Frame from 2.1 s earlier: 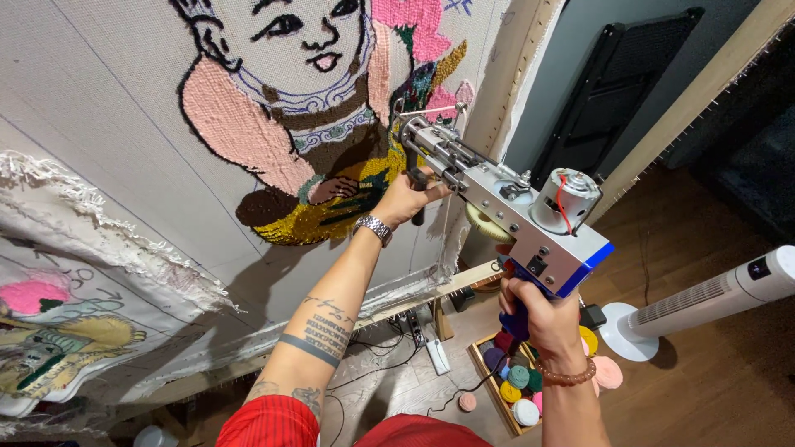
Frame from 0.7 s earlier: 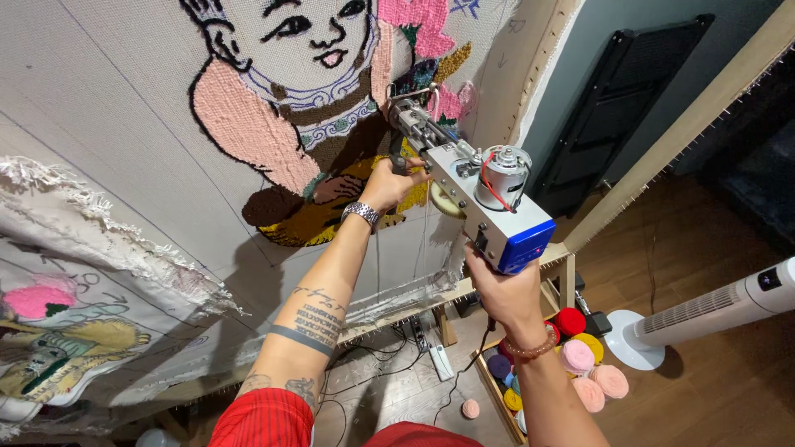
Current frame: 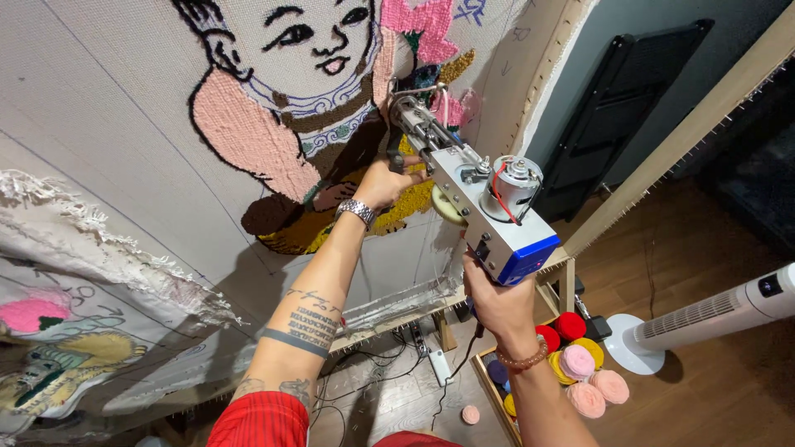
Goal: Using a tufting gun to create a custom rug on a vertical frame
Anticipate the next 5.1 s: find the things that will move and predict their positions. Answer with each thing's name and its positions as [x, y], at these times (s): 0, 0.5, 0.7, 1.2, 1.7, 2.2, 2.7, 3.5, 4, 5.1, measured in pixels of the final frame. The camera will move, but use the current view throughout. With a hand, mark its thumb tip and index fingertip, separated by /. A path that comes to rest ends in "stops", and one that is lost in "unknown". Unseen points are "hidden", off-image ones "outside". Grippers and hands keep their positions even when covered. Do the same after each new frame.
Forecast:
silver and blue tufting gun: [482, 205] [483, 197] [485, 193] [520, 205] [549, 234] [579, 244] [571, 253] [562, 253] [548, 232] [545, 229]
left hand: [427, 181]/[422, 163] [432, 172]/[423, 155] [429, 169]/[424, 154] [449, 188]/[449, 172] [472, 207]/[478, 196] [452, 189]/[429, 152] [402, 125]/[397, 124] [441, 199]/[424, 180] [476, 203]/[470, 198] [454, 212]/[451, 210]
right hand: [466, 263]/[464, 261] [466, 251]/[460, 259] [466, 247]/[461, 267] [507, 264]/[508, 286] [540, 301]/[539, 306] [561, 310]/[553, 334] [555, 317]/[554, 326] [552, 323]/[551, 330] [543, 307]/[541, 308] [539, 304]/[547, 304]

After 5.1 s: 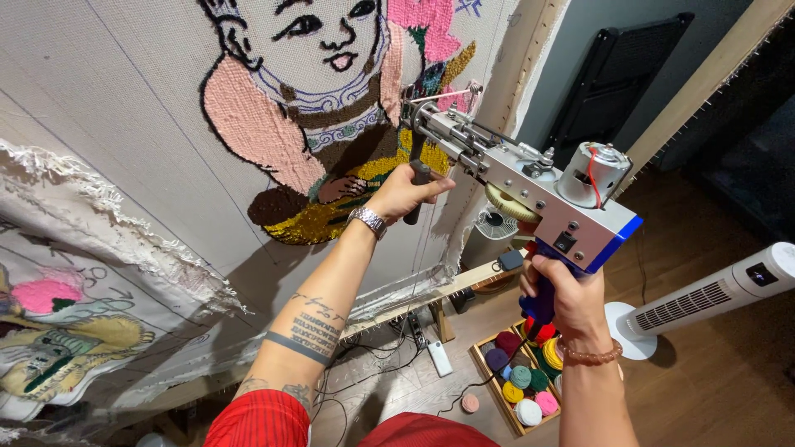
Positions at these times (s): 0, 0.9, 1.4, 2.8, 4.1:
silver and blue tufting gun: [537, 194] [501, 175] [485, 173] [547, 172] [487, 165]
left hand: [452, 184]/[448, 184] [449, 166]/[445, 160] [433, 159]/[422, 155] [464, 165]/[465, 161] [440, 155]/[432, 145]
right hand: [532, 260]/[539, 258] [499, 233]/[496, 235] [479, 226]/[471, 222] [537, 239]/[539, 242] [487, 221]/[497, 200]

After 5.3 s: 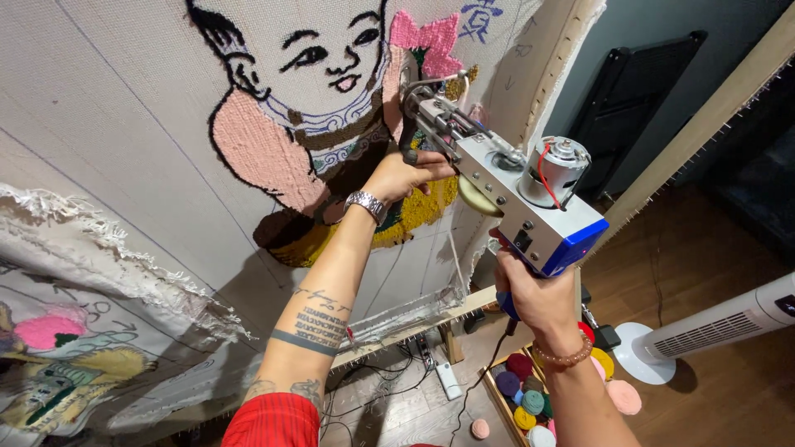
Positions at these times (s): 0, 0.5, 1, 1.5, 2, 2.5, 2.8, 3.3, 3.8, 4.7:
silver and blue tufting gun: [509, 192] [559, 211] [580, 233] [554, 208] [512, 203] [504, 202] [505, 192] [518, 185] [575, 213] [571, 221]
left hand: [449, 173]/[441, 158] [479, 195]/[481, 187] [479, 226]/[473, 218] [466, 217]/[459, 211] [461, 192]/[454, 180] [448, 182]/[442, 168] [447, 177]/[443, 162] [454, 172]/[448, 153] [489, 192]/[478, 183] [478, 225]/[470, 219]
right hand: [497, 253]/[497, 285] [556, 287]/[558, 294] [574, 306]/[573, 307] [550, 283]/[554, 282] [511, 274]/[511, 287] [495, 265]/[494, 285] [499, 259]/[490, 275] [508, 256]/[508, 258] [568, 293]/[566, 293] [565, 299]/[561, 288]

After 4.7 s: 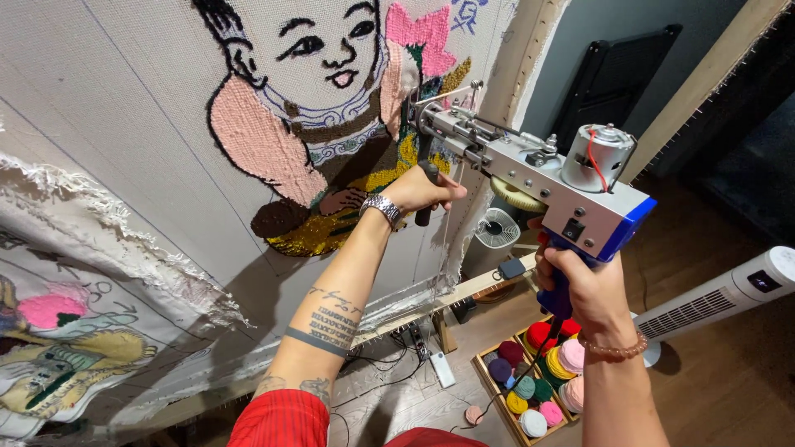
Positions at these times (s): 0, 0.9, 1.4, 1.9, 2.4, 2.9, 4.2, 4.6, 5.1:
silver and blue tufting gun: [547, 184] [505, 165] [484, 174] [482, 174] [483, 174] [486, 162] [562, 184] [545, 171] [533, 167]
left hand: [463, 194]/[456, 191] [454, 167]/[451, 163] [429, 159]/[425, 150] [427, 157]/[424, 147] [423, 154]/[419, 146] [425, 144]/[419, 136] [483, 183]/[478, 178] [463, 176]/[463, 179] [464, 168]/[462, 170]
right hand: [541, 250]/[538, 241] [498, 226]/[499, 227] [469, 228]/[461, 244] [472, 226]/[468, 225] [471, 227]/[464, 242] [474, 221]/[463, 226] [559, 251]/[557, 247] [538, 239]/[541, 232] [531, 233]/[530, 224]

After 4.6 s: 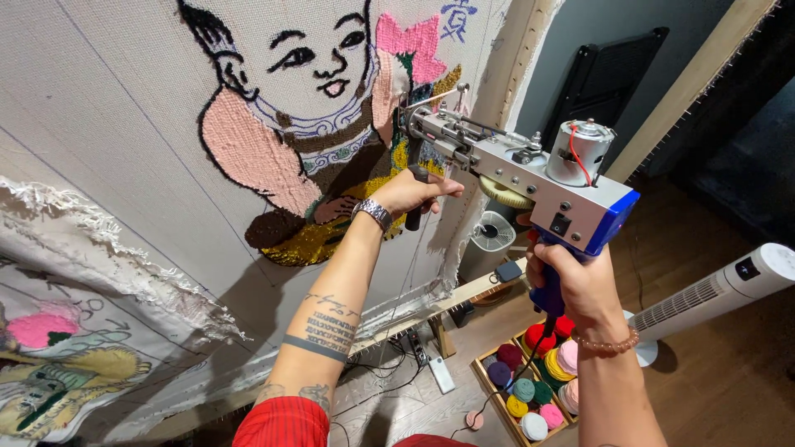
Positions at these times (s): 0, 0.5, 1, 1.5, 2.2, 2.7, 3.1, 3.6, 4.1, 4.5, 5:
silver and blue tufting gun: [537, 179] [524, 175] [529, 177] [482, 176] [485, 171] [481, 177] [484, 173] [492, 155] [523, 169] [563, 186] [545, 177]
left hand: [456, 185]/[456, 187] [456, 177]/[455, 178] [460, 177]/[457, 177] [429, 158]/[428, 153] [426, 153]/[421, 150] [422, 153]/[417, 153] [418, 153]/[412, 151] [425, 139]/[418, 138] [453, 160]/[453, 148] [470, 176]/[471, 173] [456, 188]/[453, 187]
right hand: [532, 248]/[534, 240] [525, 241]/[523, 232] [526, 244]/[527, 238] [487, 231]/[503, 210] [479, 230]/[473, 235] [476, 231]/[471, 231] [475, 233]/[467, 236] [481, 219]/[481, 236] [518, 232]/[518, 243] [562, 256]/[555, 245] [547, 245]/[543, 236]

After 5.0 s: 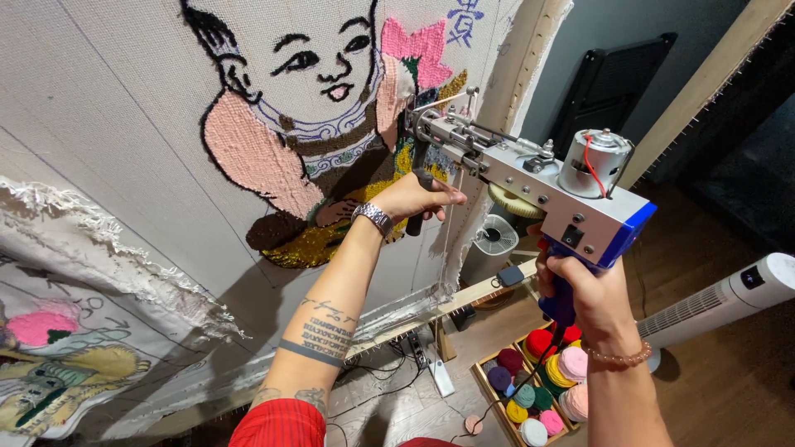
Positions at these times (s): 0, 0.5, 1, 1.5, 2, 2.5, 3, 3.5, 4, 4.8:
silver and blue tufting gun: [548, 189] [511, 176] [491, 182] [499, 165] [523, 171] [579, 200] [551, 183] [527, 167] [498, 172] [488, 178]
left hand: [457, 197]/[455, 196] [451, 179]/[447, 175] [434, 167]/[430, 163] [432, 156]/[431, 148] [448, 171]/[450, 148] [481, 183]/[489, 191] [472, 181]/[476, 182] [462, 172]/[461, 168] [435, 159]/[431, 155] [427, 161]/[423, 157]
right hand: [548, 260]/[544, 250] [511, 252]/[508, 262] [485, 242]/[487, 269] [485, 225]/[488, 248] [515, 235]/[522, 239] [585, 271]/[583, 263] [557, 253]/[540, 225] [530, 236]/[531, 237] [491, 228]/[491, 243] [491, 235]/[491, 249]

